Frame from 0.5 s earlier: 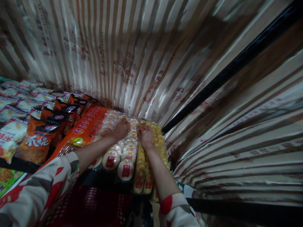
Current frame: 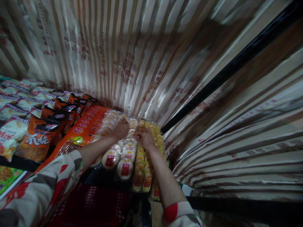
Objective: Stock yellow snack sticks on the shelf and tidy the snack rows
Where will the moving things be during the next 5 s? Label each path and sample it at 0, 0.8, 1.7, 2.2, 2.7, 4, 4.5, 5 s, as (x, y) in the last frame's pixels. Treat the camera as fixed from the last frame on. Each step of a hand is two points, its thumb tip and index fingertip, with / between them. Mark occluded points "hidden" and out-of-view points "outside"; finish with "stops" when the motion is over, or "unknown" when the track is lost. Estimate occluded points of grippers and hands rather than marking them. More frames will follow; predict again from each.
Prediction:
right hand: (136, 135)/(135, 136) (136, 136)/(135, 137) (135, 132)/(134, 133) (135, 137)/(133, 137) (135, 140)/(133, 141) (134, 146)/(133, 147) (135, 144)/(134, 144) (135, 143)/(134, 144)

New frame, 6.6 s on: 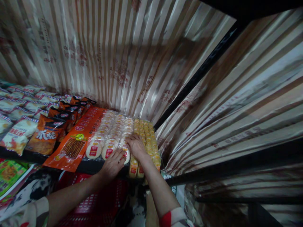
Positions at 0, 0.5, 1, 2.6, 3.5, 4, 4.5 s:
left hand: (123, 162)/(126, 159) (123, 163)/(126, 159) (133, 134)/(135, 133) (135, 122)/(136, 123) unknown
right hand: (126, 145)/(126, 143) (130, 140)/(129, 141) (149, 131)/(147, 130) (140, 122)/(139, 122) (141, 121)/(141, 122) (142, 121)/(143, 123) (139, 123)/(139, 122)

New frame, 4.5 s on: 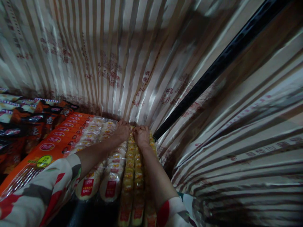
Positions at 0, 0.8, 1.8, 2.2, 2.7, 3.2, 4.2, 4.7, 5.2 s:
row of yellow snack sticks: (138, 169) (139, 168) (138, 169) (139, 169) (138, 170) (138, 171) (139, 171) (139, 174) (139, 176)
left hand: (131, 129)/(130, 129) (130, 131)/(135, 128) (135, 132)/(139, 133) (136, 134)/(140, 131) (140, 135)/(141, 136) (140, 135)/(141, 136) (143, 134)/(143, 134) (147, 153)/(149, 149) (149, 163)/(148, 153)
right hand: (134, 132)/(133, 131) (138, 130)/(136, 128) (143, 131)/(141, 130) (148, 132)/(146, 129) (152, 136)/(149, 134) (148, 135)/(147, 135) (155, 137)/(153, 133) (157, 149)/(155, 144) (157, 149)/(152, 145)

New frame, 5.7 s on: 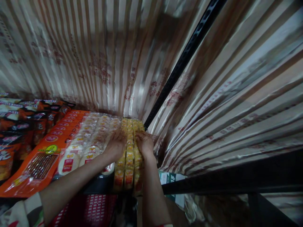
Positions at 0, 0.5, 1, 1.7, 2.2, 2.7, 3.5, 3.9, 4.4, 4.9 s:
left hand: (125, 144)/(127, 138) (125, 146)/(128, 141) (125, 146)/(128, 141) (124, 148)/(129, 143) (124, 176)/(129, 163) (129, 179)/(133, 165) (135, 191)/(140, 176) stops
right hand: (138, 137)/(135, 135) (132, 135)/(130, 134) (132, 134)/(131, 134) (131, 139)/(130, 139) (132, 146)/(129, 144) (132, 145)/(130, 145) (144, 180)/(153, 168) (146, 178)/(153, 166) (147, 169)/(149, 158) (150, 158)/(150, 151)

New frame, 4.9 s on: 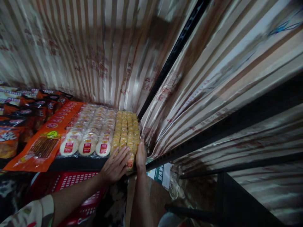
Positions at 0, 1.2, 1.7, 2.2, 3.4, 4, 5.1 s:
left hand: (128, 166)/(132, 154) (128, 165)/(133, 155) (128, 164)/(133, 154) (128, 165)/(131, 154) (106, 150)/(108, 141) (102, 147)/(104, 137) (96, 145)/(96, 135)

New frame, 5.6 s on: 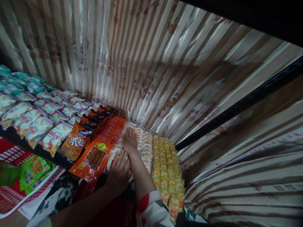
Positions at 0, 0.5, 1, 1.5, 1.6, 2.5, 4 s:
left hand: (130, 169)/(131, 157) (128, 169)/(130, 158) (126, 164)/(128, 151) (106, 148)/(107, 140) (106, 148)/(107, 141) (106, 149)/(108, 140) (125, 177)/(129, 171)
right hand: (124, 134)/(128, 129) (130, 134)/(135, 129) (140, 141)/(145, 137) (107, 131)/(110, 123) (106, 129)/(110, 124) (107, 126)/(109, 123) (168, 226)/(170, 210)

